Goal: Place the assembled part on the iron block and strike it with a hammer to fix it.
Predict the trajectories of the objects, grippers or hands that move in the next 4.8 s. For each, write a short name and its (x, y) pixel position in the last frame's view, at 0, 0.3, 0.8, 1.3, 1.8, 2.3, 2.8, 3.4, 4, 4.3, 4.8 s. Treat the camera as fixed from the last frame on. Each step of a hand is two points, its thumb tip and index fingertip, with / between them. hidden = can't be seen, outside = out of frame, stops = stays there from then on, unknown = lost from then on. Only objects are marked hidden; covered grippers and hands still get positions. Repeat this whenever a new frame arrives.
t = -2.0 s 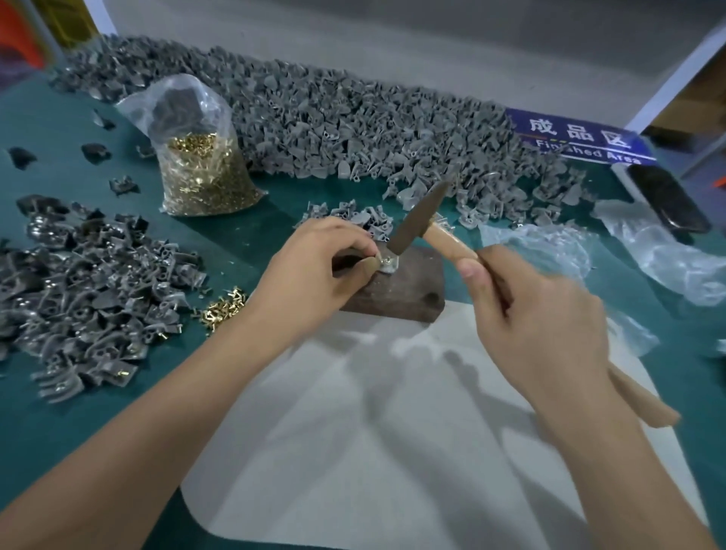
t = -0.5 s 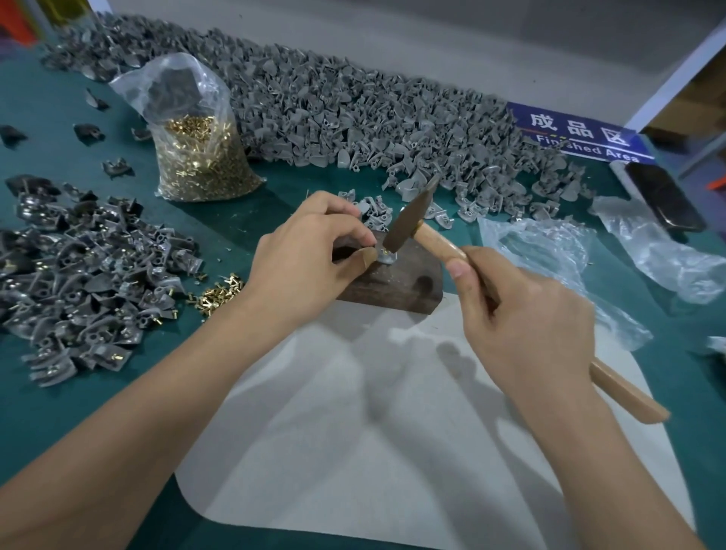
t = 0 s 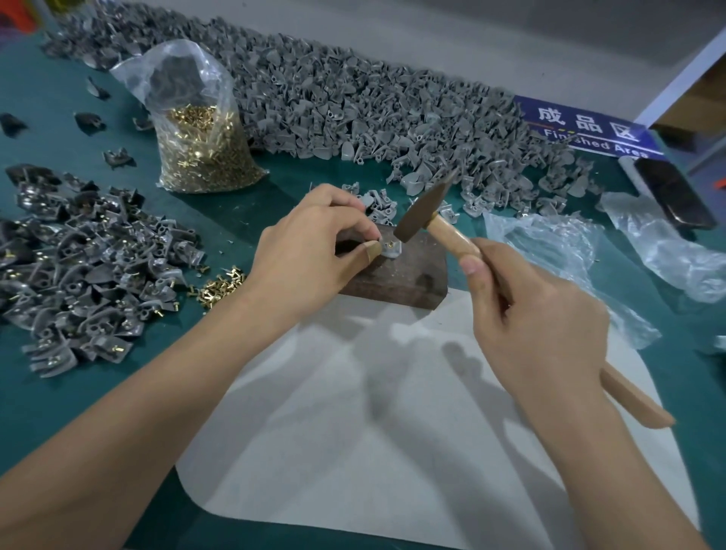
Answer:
wooden-handled hammer: (463, 246) (457, 250) (458, 248) (455, 249) (460, 245) (462, 241) (452, 250) (464, 235) (494, 280) (492, 276) (498, 306)
gray plastic piece: (390, 247) (389, 250) (390, 248) (390, 248) (390, 248) (390, 249) (388, 250) (390, 249) (382, 248) (264, 280) (77, 276)
left hand: (381, 242)/(381, 240) (381, 242)/(379, 241) (381, 242)/(378, 239) (379, 243)/(379, 240) (379, 242)/(380, 240) (381, 242)/(381, 240) (377, 242)/(379, 239) (378, 243)/(380, 241) (367, 249)/(370, 247) (247, 285)/(247, 294) (60, 284)/(60, 281)
right hand: (477, 251)/(471, 250) (475, 254)/(468, 252) (470, 254)/(467, 250) (469, 256)/(466, 252) (475, 251)/(475, 249) (474, 250)/(471, 249) (470, 251)/(467, 259) (476, 243)/(471, 246) (515, 338)/(501, 271) (517, 338)/(507, 274) (454, 288)/(459, 265)

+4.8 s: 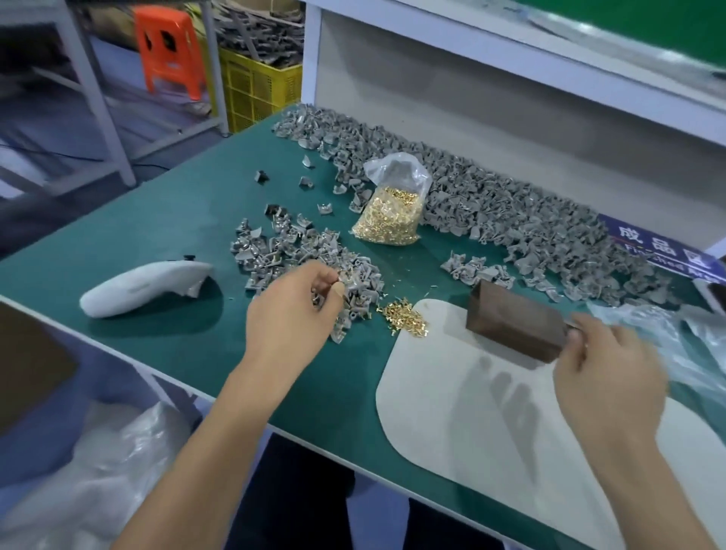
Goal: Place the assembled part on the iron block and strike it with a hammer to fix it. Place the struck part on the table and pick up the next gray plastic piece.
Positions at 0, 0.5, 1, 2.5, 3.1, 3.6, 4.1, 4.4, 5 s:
wooden-handled hammer: (607, 372) (615, 401) stops
left hand: (336, 283)/(336, 281) (332, 258)/(328, 269) (353, 267)/(349, 275) (353, 285)/(348, 293) (369, 288)/(355, 297) (457, 269)/(445, 279) (464, 268)/(461, 256) (465, 264)/(465, 258) (459, 279)/(465, 268)
right hand: (585, 342)/(584, 328) (417, 311)/(411, 310) (378, 309)/(375, 296) (388, 280)/(392, 291) (428, 326)/(434, 333) (483, 305)/(486, 289) (507, 308)/(507, 301) (511, 304)/(513, 296) (512, 305)/(512, 296)

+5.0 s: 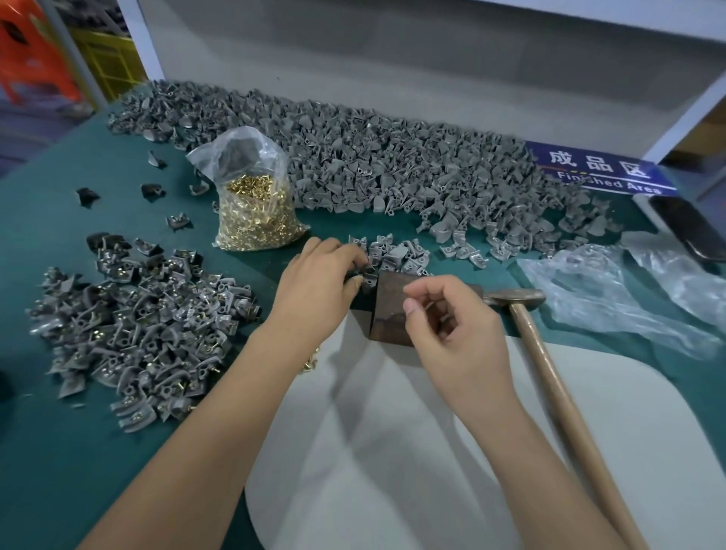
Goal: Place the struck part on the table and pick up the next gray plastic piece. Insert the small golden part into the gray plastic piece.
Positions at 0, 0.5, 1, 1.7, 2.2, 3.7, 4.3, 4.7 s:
gray plastic piece: (368, 276) (389, 253) (431, 279) (442, 295) (432, 281) stops
left hand: (358, 274)/(363, 258) (383, 251)/(390, 250) (421, 277)/(426, 276) (434, 302)/(446, 280) (419, 279)/(427, 262) (420, 290)/(430, 279) stops
right hand: (410, 306)/(406, 296) (442, 279)/(438, 274) (447, 275)/(443, 274) (457, 273)/(451, 275) (456, 275)/(457, 266) (445, 290)/(440, 281) (443, 290)/(440, 289) (441, 291)/(437, 289)

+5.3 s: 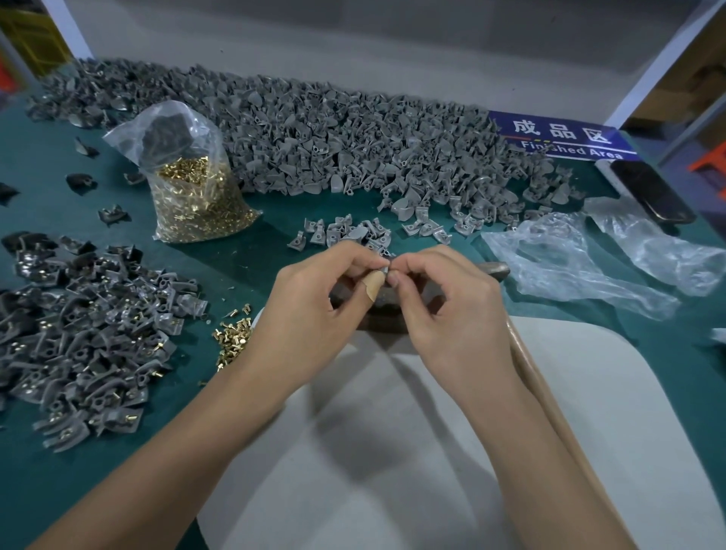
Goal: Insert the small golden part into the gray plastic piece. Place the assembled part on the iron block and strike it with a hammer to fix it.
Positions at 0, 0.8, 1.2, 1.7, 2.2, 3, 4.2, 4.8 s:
wooden-handled hammer: (530, 371) (530, 371) (530, 371) (522, 343) (516, 320) (439, 340) (445, 341) (452, 335)
gray plastic piece: (385, 272) (386, 272) (384, 270) (391, 281) (388, 295) stops
small golden rivet: hidden (388, 266) (390, 271) (392, 278) (388, 290) hidden (392, 294) (393, 293)
left hand: (379, 276)/(386, 263) (378, 273)/(387, 262) (380, 278)/(386, 264) (384, 282)/(387, 273) (376, 288)/(376, 284) (377, 288)/(377, 285) stops
right hand: (398, 275)/(392, 272) (396, 277)/(392, 263) (396, 277)/(389, 267) (426, 276)/(422, 247) (518, 323)/(520, 347) (468, 326)/(427, 336) (471, 338)/(447, 370) (476, 337)/(457, 380)

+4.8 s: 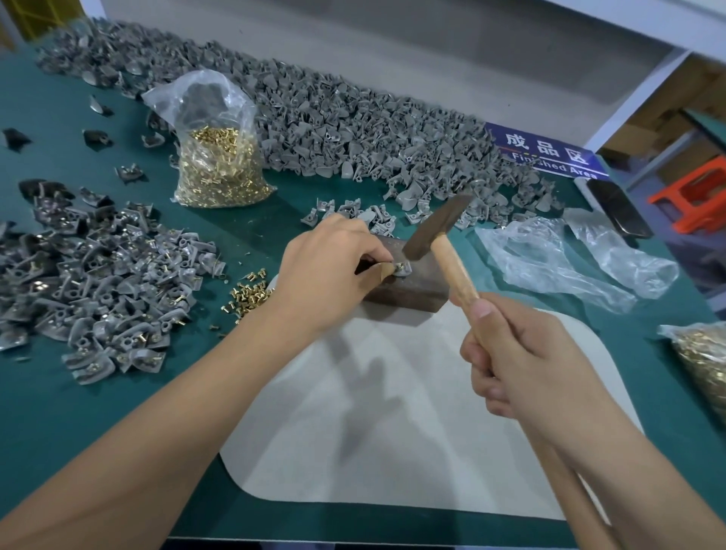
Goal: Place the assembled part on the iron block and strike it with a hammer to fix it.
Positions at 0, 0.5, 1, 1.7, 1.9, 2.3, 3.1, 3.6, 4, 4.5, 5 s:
wooden-handled hammer: (465, 290) (471, 288) (478, 293) (465, 302) (463, 309) (488, 298) (468, 299) (463, 306) (494, 319) (478, 357) (478, 357)
gray plastic piece: (402, 269) (402, 269) (402, 270) (402, 271) (401, 269) (402, 269) (402, 268) (400, 269) (401, 269) (221, 270) hidden
left hand: (393, 259)/(392, 261) (391, 261)/(391, 262) (393, 261)/(391, 262) (393, 261)/(389, 263) (393, 262)/(390, 264) (390, 261)/(389, 260) (388, 264)/(387, 262) (386, 264)/(387, 262) (388, 262)/(387, 263) (200, 276)/(202, 275) (102, 281)/(99, 284)
right hand: (476, 303)/(459, 337) (478, 304)/(457, 326) (484, 308)/(469, 339) (474, 311)/(460, 343) (473, 317)/(463, 352) (488, 308)/(473, 340) (479, 309)/(461, 335) (471, 313)/(459, 345) (500, 334)/(499, 346) (347, 281)/(339, 278) (226, 296)/(215, 305)

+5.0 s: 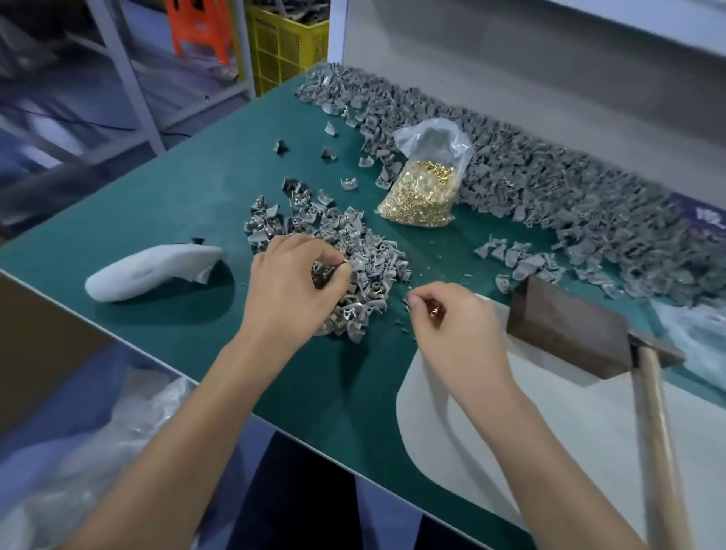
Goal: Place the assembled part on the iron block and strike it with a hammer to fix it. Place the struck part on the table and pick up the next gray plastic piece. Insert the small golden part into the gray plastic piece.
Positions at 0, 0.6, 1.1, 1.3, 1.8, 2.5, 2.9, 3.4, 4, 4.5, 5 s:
gray plastic piece: hidden hidden hidden hidden hidden (525, 260) (586, 281) (594, 291) (587, 297) (586, 302) (586, 303)
left hand: (346, 264)/(342, 265) (385, 264)/(370, 271) (442, 264)/(434, 264) (416, 266)/(418, 262) (495, 288)/(497, 283) (529, 268)/(528, 262) (591, 287)/(591, 282) (579, 296)/(590, 278) (580, 303)/(590, 288) (579, 306)/(591, 295) (581, 307)/(593, 297)
right hand: (421, 299)/(409, 304) (397, 314)/(395, 315) (414, 320)/(409, 314) (426, 323)/(425, 325) (573, 307)/(578, 295) (611, 298)/(605, 294) (607, 308)/(610, 291) (617, 299)/(620, 289) (601, 304)/(597, 298) (602, 306)/(596, 304) (601, 307)/(594, 307)

